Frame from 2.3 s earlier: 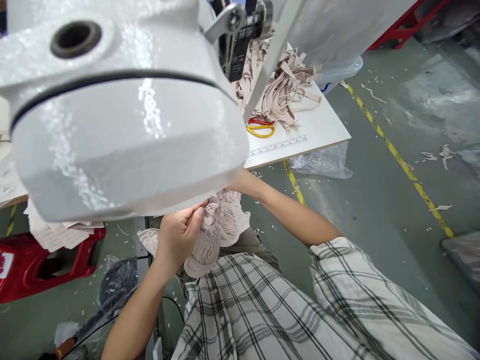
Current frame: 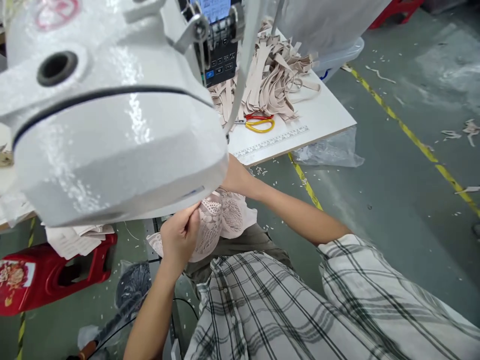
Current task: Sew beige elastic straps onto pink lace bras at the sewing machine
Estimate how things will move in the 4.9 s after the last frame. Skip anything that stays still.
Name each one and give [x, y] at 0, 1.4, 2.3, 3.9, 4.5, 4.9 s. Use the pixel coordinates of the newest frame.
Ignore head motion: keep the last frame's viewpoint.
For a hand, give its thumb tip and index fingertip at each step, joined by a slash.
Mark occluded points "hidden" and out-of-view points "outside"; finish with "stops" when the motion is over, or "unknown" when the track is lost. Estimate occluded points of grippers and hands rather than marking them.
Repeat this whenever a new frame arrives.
pink lace bra: [216, 218] [216, 216] [212, 220] [213, 243] [211, 239] [212, 246]
beige elastic strap: hidden [201, 190] hidden [283, 193] [229, 242] [228, 236]
left hand: [195, 213]/[200, 202] [182, 210]/[179, 204] [188, 206]/[188, 213] [175, 236]/[173, 231] [231, 249]/[228, 241] [223, 247]/[226, 248]
right hand: [204, 173]/[202, 172] [201, 171]/[201, 169] [200, 171]/[199, 169] [325, 145]/[334, 158] [232, 245]/[234, 237] [231, 239]/[232, 241]

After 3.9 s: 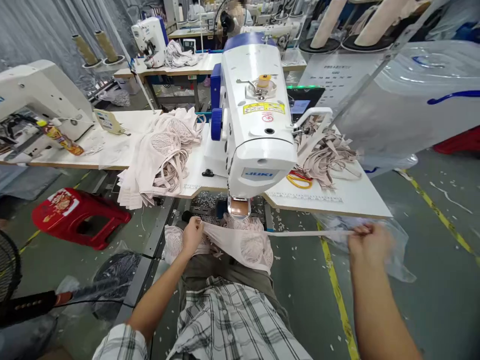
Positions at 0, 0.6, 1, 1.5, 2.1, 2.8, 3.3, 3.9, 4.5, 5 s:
pink lace bra: [233, 243] [239, 233] [237, 238] [233, 235] [241, 234] [251, 231] [254, 229] [253, 229] [246, 220] [240, 217]
beige elastic strap: [307, 234] [252, 242] [252, 237] [251, 235] [248, 233] [256, 225] [258, 225] [256, 221] [249, 205] [245, 208]
left hand: [203, 224]/[202, 221] [252, 245]/[251, 241] [246, 242]/[246, 247] [245, 243]/[247, 245] [246, 229]/[248, 231] [249, 229]/[251, 229] [253, 227]/[255, 228] [254, 220]/[249, 225] [228, 210]/[242, 208] [226, 206]/[240, 209]
right hand: [356, 208]/[363, 223] [254, 244]/[257, 241] [256, 238]/[253, 244] [250, 253]/[249, 258] [251, 239]/[245, 239] [262, 222]/[258, 224] [262, 228]/[257, 231] [260, 222]/[256, 224] [254, 206]/[256, 213] [254, 209]/[249, 204]

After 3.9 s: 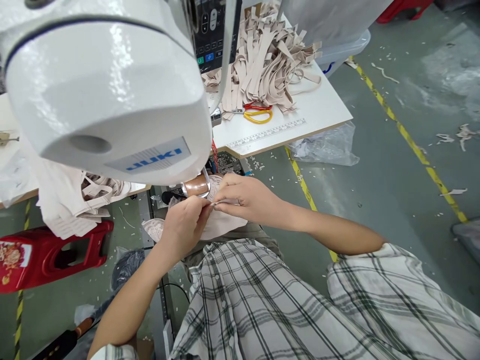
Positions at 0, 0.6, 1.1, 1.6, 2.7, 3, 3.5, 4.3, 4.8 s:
pink lace bra: [211, 215] [203, 205] [195, 205] [203, 207] [209, 196] [210, 195] [207, 197] [201, 246] [197, 227]
beige elastic strap: [212, 203] [200, 184] [197, 189] [201, 185] hidden hidden hidden [175, 219] [176, 213]
left hand: [210, 205]/[208, 209] [179, 200]/[194, 191] [174, 197]/[194, 191] [189, 203]/[197, 188] [191, 196]/[196, 190] [192, 196]/[196, 191] [189, 198]/[193, 191] [172, 228]/[180, 232] [172, 218]/[173, 224]
right hand: [216, 204]/[214, 206] [204, 185]/[211, 192] [206, 188]/[198, 184] [212, 189]/[201, 176] [203, 172]/[190, 168] [206, 172]/[192, 168] [204, 173]/[190, 165] [192, 252]/[191, 245] [183, 213]/[185, 211]

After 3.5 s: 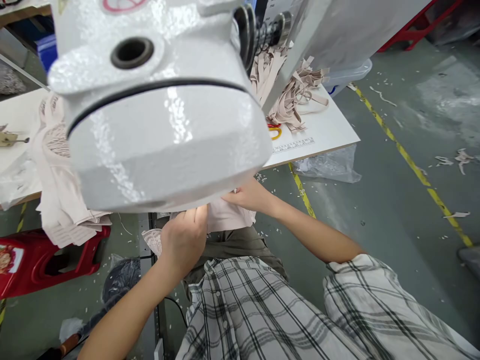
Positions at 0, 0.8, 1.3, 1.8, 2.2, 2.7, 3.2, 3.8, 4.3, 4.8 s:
pink lace bra: [219, 215] [212, 270] [204, 244] [208, 247] [210, 245] [224, 230] [215, 241] [211, 247] stops
beige elastic strap: hidden [185, 237] [183, 227] [198, 228] [203, 226] [210, 218] [204, 229] [204, 229] [205, 228] [201, 228]
red and yellow scissors: [274, 131] [274, 131] [274, 131] [274, 131] [274, 131] [266, 125] [275, 203] [234, 247] [241, 251] [230, 253]
left hand: [200, 214]/[204, 207] [182, 248]/[189, 251] [179, 233]/[179, 238] [197, 235]/[201, 228] [201, 229]/[207, 235] [209, 222]/[209, 234] [201, 224]/[208, 224] [203, 231]/[211, 237] [203, 227]/[206, 236] [203, 225]/[206, 232]
right hand: [217, 190]/[203, 181] [203, 277]/[200, 267] [190, 228]/[192, 226] [203, 235]/[198, 221] [209, 230]/[204, 226] [263, 143]/[255, 135] [272, 205]/[269, 192] [235, 249]/[228, 233] [240, 251]/[236, 236] [231, 257]/[226, 235]

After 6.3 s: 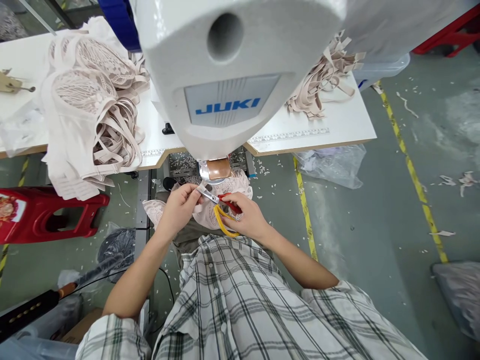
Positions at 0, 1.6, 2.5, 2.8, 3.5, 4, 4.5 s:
pink lace bra: [208, 210] [224, 221] [223, 179] [224, 178] [227, 177] [229, 179] [238, 174]
beige elastic strap: [201, 188] [246, 181] hidden hidden hidden hidden hidden
red and yellow scissors: [225, 213] [293, 108] stops
left hand: [201, 189]/[202, 199] [236, 188]/[230, 207] [210, 174]/[212, 167] [210, 173]/[212, 166] [209, 176]/[210, 166] [208, 177]/[208, 170] [222, 179]/[225, 172]
right hand: [220, 217]/[220, 201] [249, 179]/[236, 186] [223, 140]/[225, 140] [223, 138]/[223, 138] [221, 137]/[220, 137] [224, 138]/[222, 139] [232, 136]/[230, 138]

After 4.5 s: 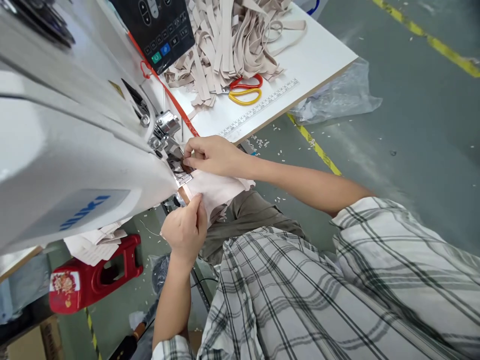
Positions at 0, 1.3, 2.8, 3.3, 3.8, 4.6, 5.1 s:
pink lace bra: [212, 192] [211, 224] [229, 219] [221, 231] [217, 242] [260, 257] [248, 268]
beige elastic strap: hidden hidden hidden hidden [205, 79] [252, 229] [248, 237]
left hand: [199, 205]/[200, 196] [223, 228]/[225, 227] [247, 219]/[235, 196] [237, 217]/[233, 223] [200, 226]/[201, 235] [261, 248]/[246, 238] [253, 249]/[247, 252]
right hand: [188, 161]/[189, 162] [244, 246]/[240, 251] [248, 207]/[245, 199] [189, 71]/[195, 65] [185, 45]/[182, 58] [247, 211]/[229, 208] [238, 222]/[236, 227]

